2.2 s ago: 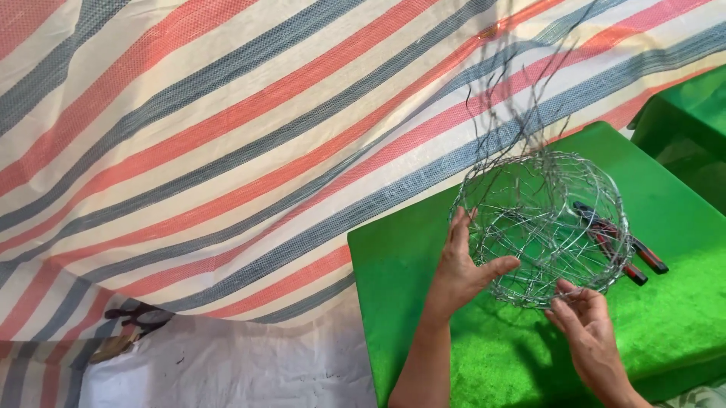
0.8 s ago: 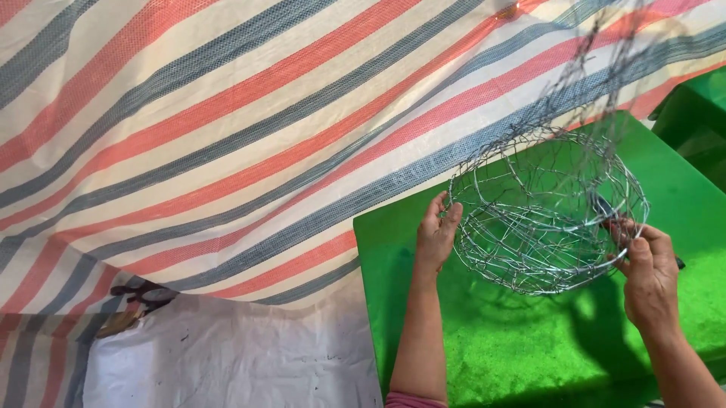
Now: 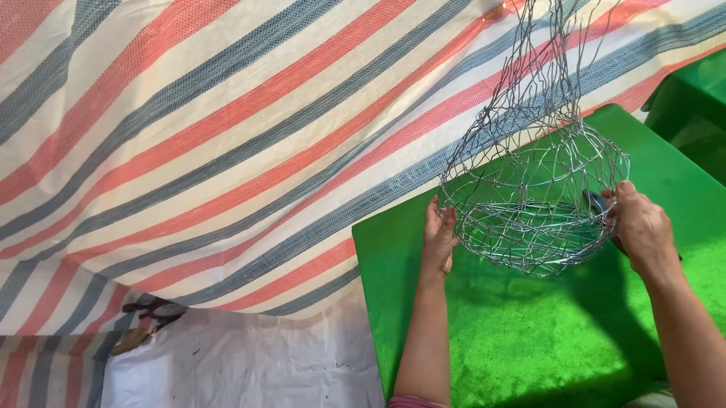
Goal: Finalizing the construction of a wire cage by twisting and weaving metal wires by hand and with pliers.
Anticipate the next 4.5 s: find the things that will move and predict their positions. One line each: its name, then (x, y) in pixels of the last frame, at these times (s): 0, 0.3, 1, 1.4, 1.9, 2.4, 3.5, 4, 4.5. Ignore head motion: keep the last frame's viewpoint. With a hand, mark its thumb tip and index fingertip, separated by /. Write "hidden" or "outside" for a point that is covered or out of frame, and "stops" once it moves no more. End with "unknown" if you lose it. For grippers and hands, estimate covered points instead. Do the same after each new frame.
woven silver wire cage: (534, 193) (539, 191) (539, 185) (538, 185) (548, 176) (558, 176) (579, 177) (572, 194) (577, 213)
left hand: (452, 209)/(435, 196) (458, 209)/(436, 196) (456, 209)/(437, 193) (455, 209)/(436, 193) (464, 212)/(444, 190) (483, 222)/(451, 191) (508, 263)/(492, 209) (437, 217)/(427, 188) (454, 218)/(460, 194)
right hand: (628, 182)/(599, 198) (638, 174)/(605, 196) (636, 158)/(609, 192) (635, 156)/(606, 191) (639, 201)/(645, 181) (593, 230)/(625, 205) (675, 215)/(673, 210) (656, 210)/(653, 221) (653, 220)/(619, 215)

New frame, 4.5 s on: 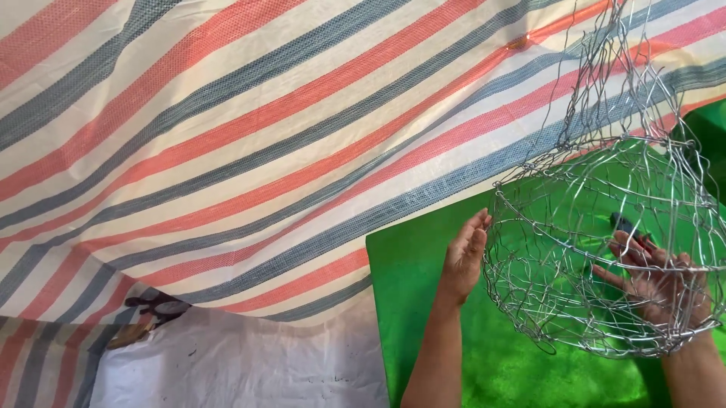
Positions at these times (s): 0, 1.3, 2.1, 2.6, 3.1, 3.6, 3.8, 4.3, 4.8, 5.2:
woven silver wire cage: (604, 240) (580, 274) (585, 240) (594, 238) (601, 235) (597, 239) (589, 244) (586, 238) (566, 241) (568, 240)
left hand: (481, 234)/(485, 212) (485, 235)/(491, 238) (502, 233)/(500, 233) (529, 222)/(513, 205) (546, 213)/(549, 202) (501, 190)/(486, 178) (488, 204)/(489, 199) (511, 260)/(489, 245) (518, 306)/(494, 273) (514, 299)/(490, 266)
right hand: (681, 252)/(645, 246) (690, 253)/(652, 245) (682, 266)/(688, 236) (690, 266)/(696, 235) (692, 266)/(689, 237) (696, 278)/(723, 253) (680, 306)/(679, 292) (685, 248)/(676, 233) (660, 207)/(635, 209) (672, 216)/(655, 213)

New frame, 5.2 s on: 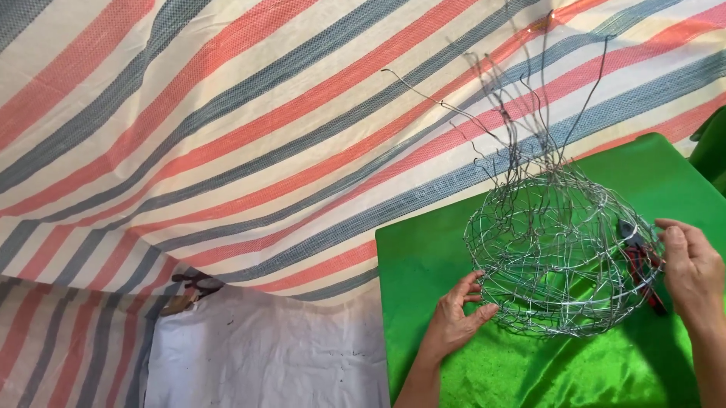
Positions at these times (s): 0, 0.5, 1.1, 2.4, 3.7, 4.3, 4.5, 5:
woven silver wire cage: (559, 250) (565, 251) (574, 249) (571, 252) (568, 252) (563, 249) stops
left hand: (497, 307)/(481, 272) (489, 262)/(479, 236) (541, 244)/(528, 214) (564, 221)/(519, 169) (555, 220)/(515, 167) (557, 218)/(497, 170) (555, 213)/(521, 188) (549, 210)/(542, 201)
right hand: (671, 230)/(657, 224) (597, 265)/(611, 244) (587, 277)/(600, 256) (594, 240)/(603, 218) (579, 231)/(588, 220) (579, 234)/(594, 212) (563, 245)/(572, 227) (558, 236)/(561, 220)

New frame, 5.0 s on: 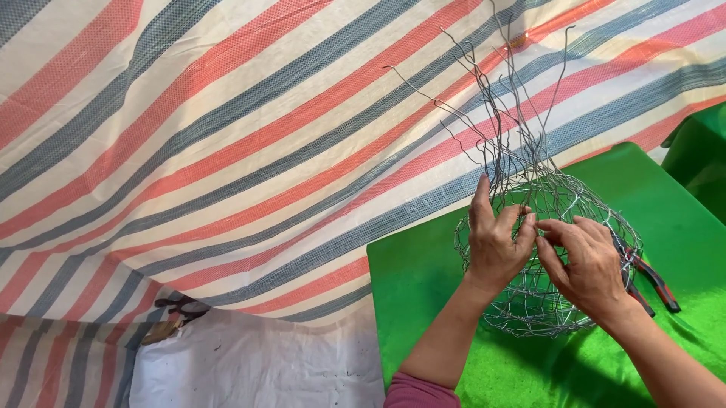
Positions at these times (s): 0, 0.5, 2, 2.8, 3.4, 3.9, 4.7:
woven silver wire cage: (546, 249) (547, 251) (548, 246) (532, 242) (532, 243) (538, 244) (546, 245)
left hand: (530, 215)/(523, 208) (530, 220)/(522, 214) (452, 226)/(463, 213) (473, 261)/(473, 246) (477, 268)/(474, 251) (474, 260)/(470, 251) (507, 258)/(483, 246)
right hand: (540, 241)/(541, 225) (541, 234)/(541, 203) (597, 303)/(631, 270) (595, 252)/(603, 233) (543, 276)/(558, 247) (531, 282)/(544, 257) (527, 277)/(540, 255)

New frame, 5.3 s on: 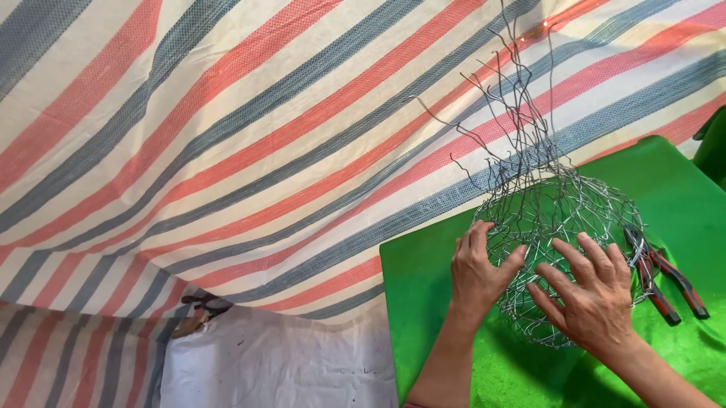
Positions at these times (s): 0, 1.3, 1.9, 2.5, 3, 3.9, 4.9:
woven silver wire cage: (556, 253) (563, 251) (562, 252) (557, 259) (554, 268) (532, 277) (532, 275)
left hand: (521, 249)/(491, 224) (522, 264)/(495, 218) (522, 257)/(492, 218) (519, 261)/(484, 222) (497, 277)/(466, 234) (443, 246)/(444, 234) (432, 247)/(434, 234)
right hand: (529, 287)/(542, 266) (530, 284)/(541, 271) (527, 285)/(537, 269) (585, 282)/(592, 247) (618, 275)/(630, 236) (573, 340)/(581, 299) (593, 275)/(595, 239)

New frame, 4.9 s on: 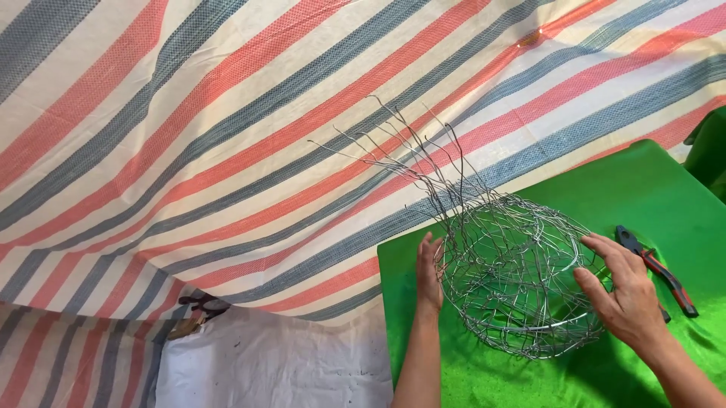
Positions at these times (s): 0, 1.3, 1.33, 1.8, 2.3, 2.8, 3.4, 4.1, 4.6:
woven silver wire cage: (523, 273) (528, 298) (528, 296) (527, 293) (543, 290) (556, 295) (534, 276) (538, 278) (532, 275)
left hand: (426, 245)/(429, 233) (454, 243)/(480, 247) (454, 242)/(481, 247) (450, 239)/(482, 246) (443, 283)/(448, 271) (462, 300)/(463, 273) (434, 249)/(462, 231) (430, 251)/(440, 241) (462, 258)/(447, 228)
right hand: (581, 273)/(584, 239) (575, 307)/(576, 279) (571, 303)/(572, 277) (568, 301)/(555, 290) (620, 299)/(627, 265) (653, 291)/(641, 271) (594, 340)/(595, 294) (586, 352)/(593, 303) (577, 354)/(582, 304)

